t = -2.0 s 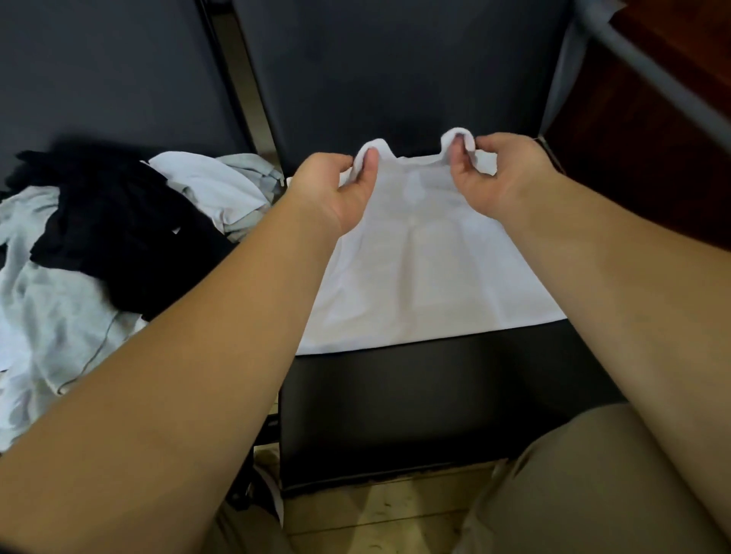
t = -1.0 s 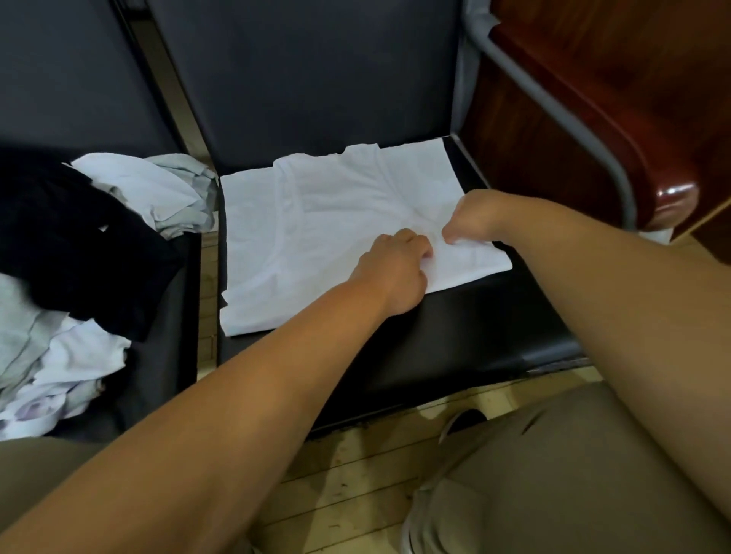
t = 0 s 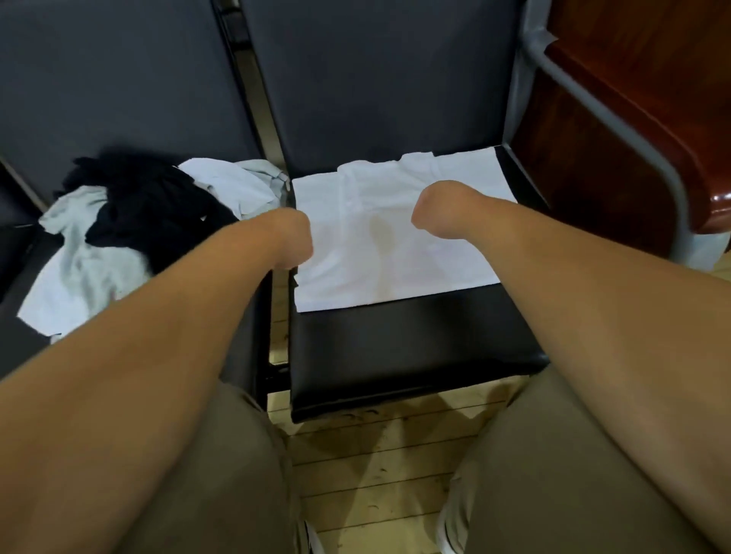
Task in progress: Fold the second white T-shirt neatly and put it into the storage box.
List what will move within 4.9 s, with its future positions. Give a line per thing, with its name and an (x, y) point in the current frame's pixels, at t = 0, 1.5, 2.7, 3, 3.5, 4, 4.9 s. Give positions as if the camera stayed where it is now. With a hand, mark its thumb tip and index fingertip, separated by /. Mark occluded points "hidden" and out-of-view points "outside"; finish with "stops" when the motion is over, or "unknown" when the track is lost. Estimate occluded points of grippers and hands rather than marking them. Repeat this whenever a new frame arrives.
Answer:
white sleeveless T-shirt: (394, 231) (382, 214) (371, 228) (399, 225) (407, 230) (394, 232) (382, 228)
left hand: (302, 250)/(300, 252) (310, 291)/(303, 296) (320, 263)/(327, 254) (379, 257)/(376, 255) (404, 254)/(399, 235) (358, 285)/(355, 248) (437, 277)/(470, 263)
right hand: (440, 211)/(439, 219) (299, 206)/(310, 209) (331, 129)/(327, 133) (370, 138)/(371, 145) (404, 161)/(397, 170) (438, 165)/(436, 174) (443, 182)/(450, 181)

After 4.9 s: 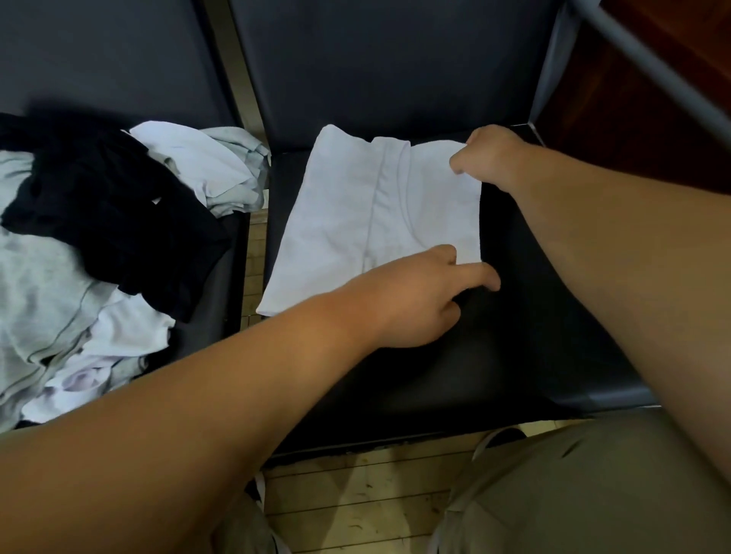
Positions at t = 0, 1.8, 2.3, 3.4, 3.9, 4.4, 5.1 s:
white sleeveless T-shirt: (383, 223) (326, 230) (334, 234) (339, 250) (348, 249) (348, 251) (385, 210)
left hand: (452, 297)/(495, 281) (290, 276)/(261, 295) (308, 301)/(300, 293) (300, 156)/(305, 208) (302, 227)/(295, 226) (323, 233)/(296, 237) (362, 198)/(358, 195)
right hand: (460, 167)/(468, 166) (362, 134)/(358, 140) (365, 290)/(384, 291) (401, 203)/(391, 200) (382, 218)/(388, 218) (359, 221)/(378, 222) (423, 181)/(423, 179)

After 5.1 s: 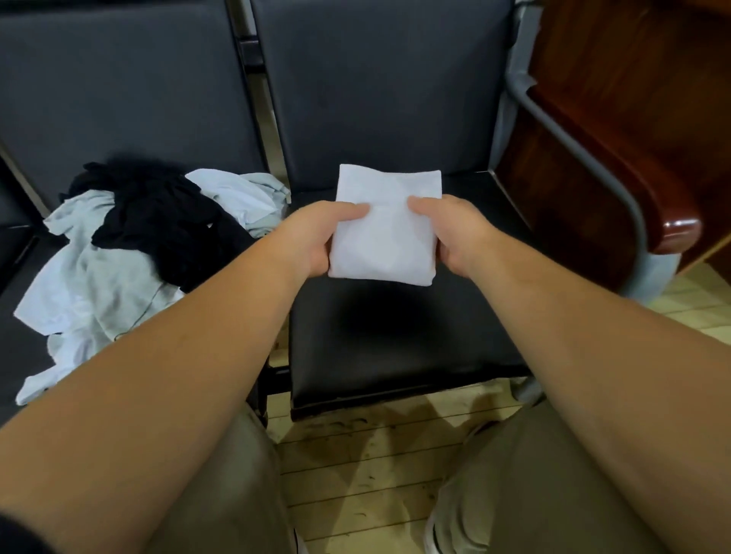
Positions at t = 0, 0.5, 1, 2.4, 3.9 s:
white sleeveless T-shirt: (386, 225) (511, 237) outside outside hidden
left hand: (371, 216)/(367, 215) (486, 192)/(474, 199) outside/(715, 217) outside (550, 232)/(547, 236)
right hand: (411, 206)/(411, 205) (569, 199)/(550, 205) outside outside (606, 234)/(584, 234)

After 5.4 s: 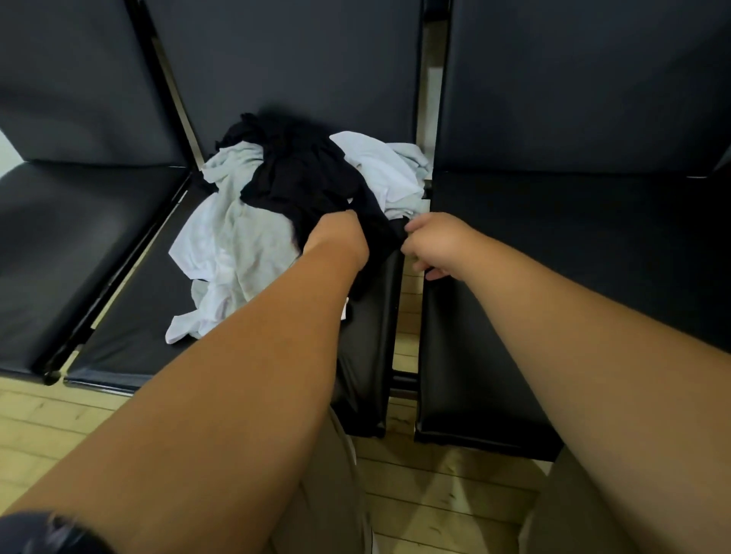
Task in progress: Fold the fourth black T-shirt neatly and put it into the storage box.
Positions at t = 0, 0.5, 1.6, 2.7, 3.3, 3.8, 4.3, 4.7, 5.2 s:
black T-shirt: (318, 194) (335, 225) (320, 192) (368, 213) (354, 180) (371, 247) (373, 263) (365, 256) (361, 256)
left hand: (348, 245)/(349, 226) (349, 160)/(349, 160) (371, 204)/(400, 191) (345, 160)/(364, 154) (298, 173)/(313, 149) (330, 200)/(321, 203) (390, 185)/(383, 172) (395, 162)/(383, 172) (395, 172)/(378, 163)
right hand: (407, 250)/(404, 232) (379, 249)/(393, 231) (429, 167)/(421, 167) (396, 174)/(405, 180) (454, 138)/(446, 136) (427, 158)/(414, 159) (393, 198)/(387, 194) (392, 181)/(387, 177) (398, 179)/(396, 177)

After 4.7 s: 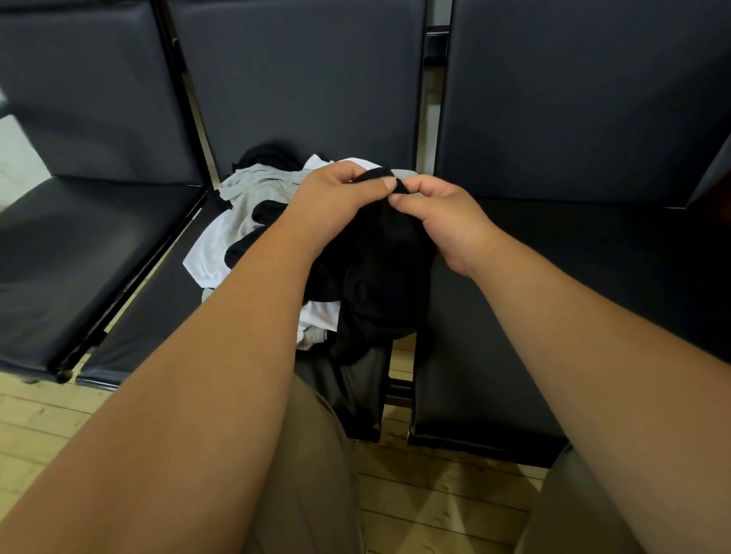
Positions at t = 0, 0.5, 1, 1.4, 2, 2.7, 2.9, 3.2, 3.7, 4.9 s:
black T-shirt: (365, 263) (363, 263) (357, 252) (361, 276) (345, 236) (372, 247) (373, 236) (397, 204) hidden hidden
left hand: (394, 184)/(384, 192) (395, 192)/(379, 185) (299, 143)/(311, 149) (416, 203)/(398, 199) (301, 163)/(302, 161) (383, 198)/(373, 200) (379, 184)/(371, 190) (401, 131)/(387, 145) unknown
right hand: (392, 200)/(388, 197) (397, 200)/(395, 198) (374, 223)/(380, 233) (385, 228)/(383, 229) (398, 244)/(399, 248) (395, 224)/(402, 223) (423, 215)/(419, 219) (495, 168)/(486, 158) unknown

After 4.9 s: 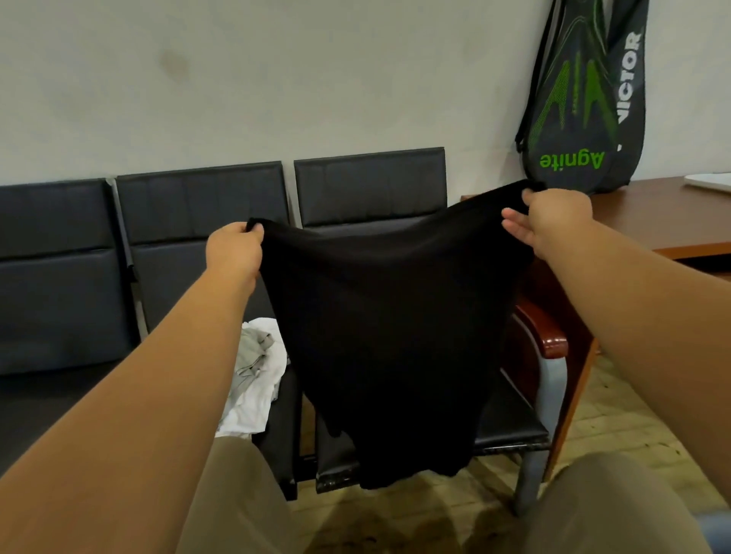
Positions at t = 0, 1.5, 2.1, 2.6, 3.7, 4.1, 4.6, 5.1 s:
black T-shirt: (394, 337) (411, 408) (407, 414) (407, 414) (414, 392) stops
left hand: (259, 227)/(267, 233) (318, 331)/(315, 341) (371, 352)/(359, 340) (372, 350)/(359, 336) (418, 435)/(415, 415) (413, 433)/(412, 421) (410, 434)/(413, 421) (415, 473)/(402, 497)
right hand: (542, 206)/(535, 197) (454, 305)/(454, 307) (416, 337)/(429, 325) (416, 336)/(429, 324) (516, 408)/(522, 414) (508, 399)/(511, 406) (514, 400)/(495, 395) (499, 459)/(501, 474)

